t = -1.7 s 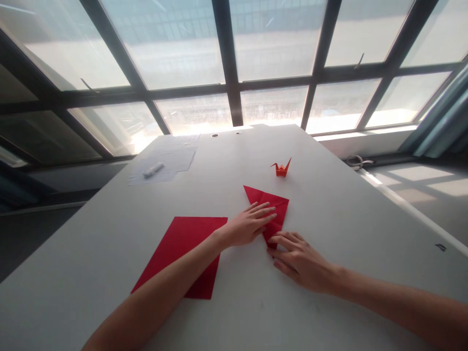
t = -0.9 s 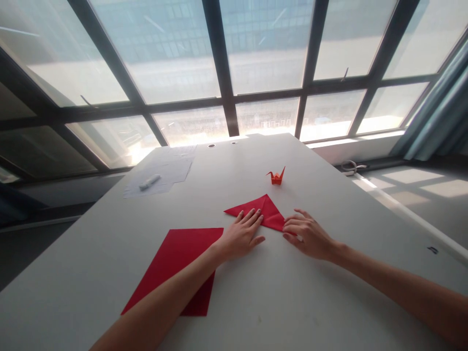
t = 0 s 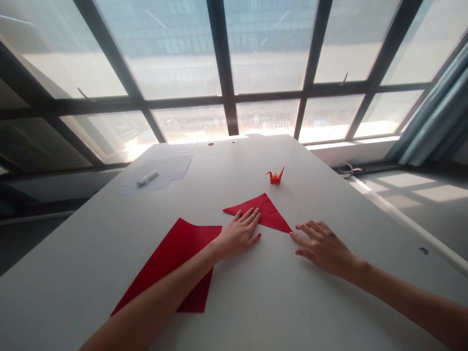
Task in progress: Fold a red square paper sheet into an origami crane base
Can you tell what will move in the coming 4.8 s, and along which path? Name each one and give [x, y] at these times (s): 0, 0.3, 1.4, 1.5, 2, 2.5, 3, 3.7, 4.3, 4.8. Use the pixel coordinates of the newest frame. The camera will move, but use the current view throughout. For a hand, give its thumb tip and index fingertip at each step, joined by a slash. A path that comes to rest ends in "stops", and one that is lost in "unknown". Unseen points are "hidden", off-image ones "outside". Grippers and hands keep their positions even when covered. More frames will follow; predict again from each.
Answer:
red origami paper being folded: [260, 214] [261, 213] [259, 210] [258, 210] [271, 221] [266, 224] [262, 223] [259, 217] [267, 218] [264, 219]
left hand: [261, 235]/[263, 214] [261, 235]/[264, 214] [247, 219]/[243, 199] [257, 235]/[263, 214] [258, 225]/[263, 211] [255, 222]/[260, 211] unknown
right hand: [297, 247]/[290, 236] [308, 231]/[298, 223] [267, 239]/[264, 230] [267, 238]/[264, 229] [278, 212]/[270, 210] [276, 211]/[275, 211] [270, 215]/[268, 210] [265, 197]/[264, 202] [276, 205]/[273, 188] [275, 216]/[270, 202]

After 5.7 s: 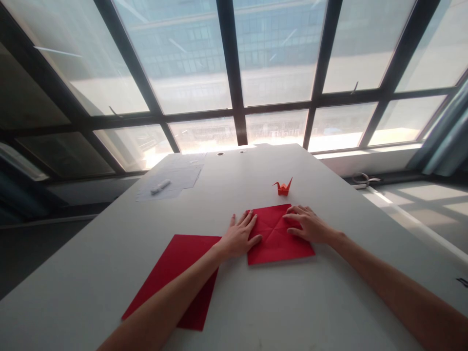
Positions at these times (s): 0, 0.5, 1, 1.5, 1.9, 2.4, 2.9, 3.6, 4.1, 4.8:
red origami paper being folded: [276, 233] [275, 234] [275, 235] [272, 235] [270, 234] [270, 235] [270, 235] [269, 238] stops
left hand: [261, 237]/[258, 214] [263, 240]/[264, 217] [263, 234]/[264, 232] [259, 232]/[265, 222] [260, 233]/[264, 221] [258, 233]/[263, 221] [260, 232]/[262, 223] [269, 248]/[264, 232] [264, 253]/[266, 240] [261, 241]/[262, 236]
right hand: [288, 231]/[282, 218] [290, 233]/[280, 216] [290, 222]/[283, 209] [282, 233]/[277, 228] [278, 238]/[274, 227] [280, 238]/[275, 227] [279, 240]/[276, 228] [275, 236]/[278, 232] [280, 232]/[276, 229] [283, 239]/[277, 227]

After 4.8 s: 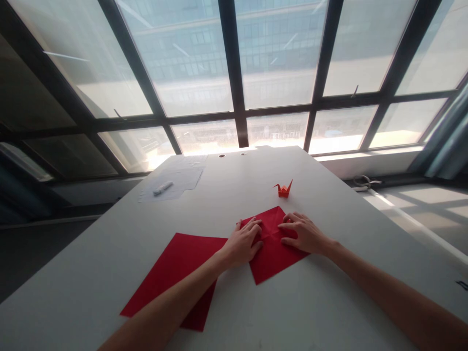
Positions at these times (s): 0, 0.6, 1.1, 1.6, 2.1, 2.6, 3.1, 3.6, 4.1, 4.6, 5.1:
red origami paper being folded: [271, 242] [271, 238] [270, 239] [270, 227] [271, 222] [271, 225] [269, 227] [268, 237] [270, 241] stops
left hand: [262, 242]/[263, 238] [263, 239]/[262, 239] [262, 231]/[264, 234] [261, 232]/[264, 233] [265, 237]/[267, 239] [267, 239]/[268, 240] [259, 223]/[254, 223] [267, 229]/[269, 222] [264, 225]/[268, 225] [270, 232]/[275, 228] [272, 236]/[276, 227]
right hand: [283, 240]/[277, 228] [279, 240]/[278, 232] [272, 241]/[269, 223] [281, 224]/[274, 217] [284, 222]/[278, 213] [283, 226]/[276, 218] [274, 235]/[272, 218] [275, 232]/[272, 226] [274, 233]/[272, 234] stops

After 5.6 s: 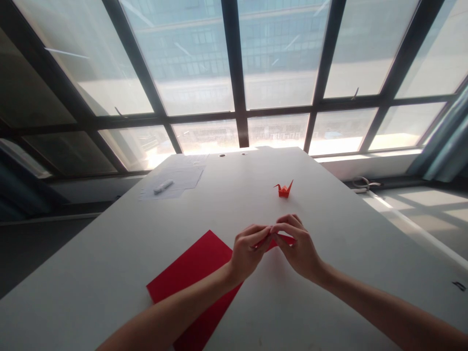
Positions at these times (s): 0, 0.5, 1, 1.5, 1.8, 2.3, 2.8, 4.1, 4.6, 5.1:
red origami paper being folded: [274, 241] [276, 257] [276, 257] [277, 262] [276, 263] [273, 267] [270, 253] [274, 248] [277, 253] [275, 241]
left hand: [273, 237]/[279, 228] [273, 232]/[275, 226] [271, 230]/[273, 232] [274, 234]/[272, 239] [273, 232]/[273, 236] [274, 236]/[275, 239] [266, 223]/[266, 227] [271, 232]/[273, 234] [272, 233]/[274, 238] unknown
right hand: [274, 234]/[269, 233] [275, 227]/[274, 231] [275, 232]/[275, 234] [273, 237]/[274, 240] [275, 231]/[274, 236] [276, 234]/[275, 243] [274, 237]/[272, 239] [275, 229]/[275, 234] [275, 229]/[280, 240] [278, 221]/[276, 231]

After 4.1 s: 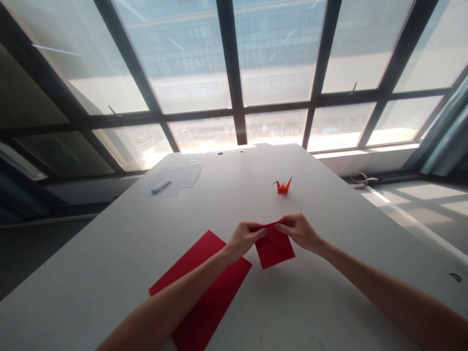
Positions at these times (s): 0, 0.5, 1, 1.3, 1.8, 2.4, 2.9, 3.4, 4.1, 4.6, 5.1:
red origami paper being folded: [273, 245] [276, 249] [274, 238] [267, 220] [264, 222] [267, 230] [267, 226] [266, 230] [266, 244] stops
right hand: [275, 225]/[275, 231] [274, 225]/[279, 236] [277, 218]/[275, 228] [272, 227]/[268, 228] [274, 223]/[274, 231] [283, 219]/[276, 213] [283, 214]/[278, 221] [276, 223]/[273, 230] [272, 228]/[272, 237] [275, 229]/[276, 239] [270, 231]/[271, 239]

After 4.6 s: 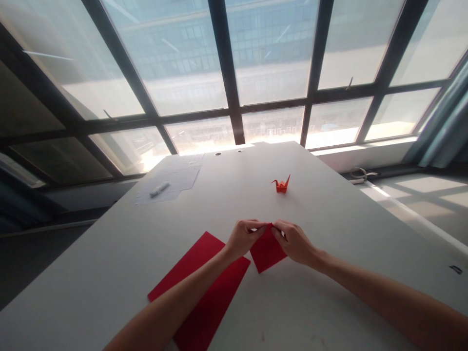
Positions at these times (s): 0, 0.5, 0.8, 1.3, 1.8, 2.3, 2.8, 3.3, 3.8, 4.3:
red origami paper being folded: [267, 248] [266, 247] [263, 236] [267, 233] [262, 226] [271, 232] [276, 249] stops
left hand: [268, 227]/[272, 226] [265, 224]/[266, 225] [259, 218]/[262, 219] [263, 222]/[268, 224] [256, 216]/[261, 219] [261, 223]/[262, 213] [269, 231]/[275, 231] [265, 232]/[272, 232] [276, 253]/[282, 233] [276, 253]/[283, 232]
right hand: [274, 229]/[276, 239] [269, 231]/[270, 239] [273, 230]/[272, 234] [275, 218]/[273, 228] [270, 225]/[269, 230] [279, 231]/[284, 239] [282, 239]/[284, 241] [288, 249]/[277, 242] [287, 258]/[280, 235] [286, 263]/[283, 232]

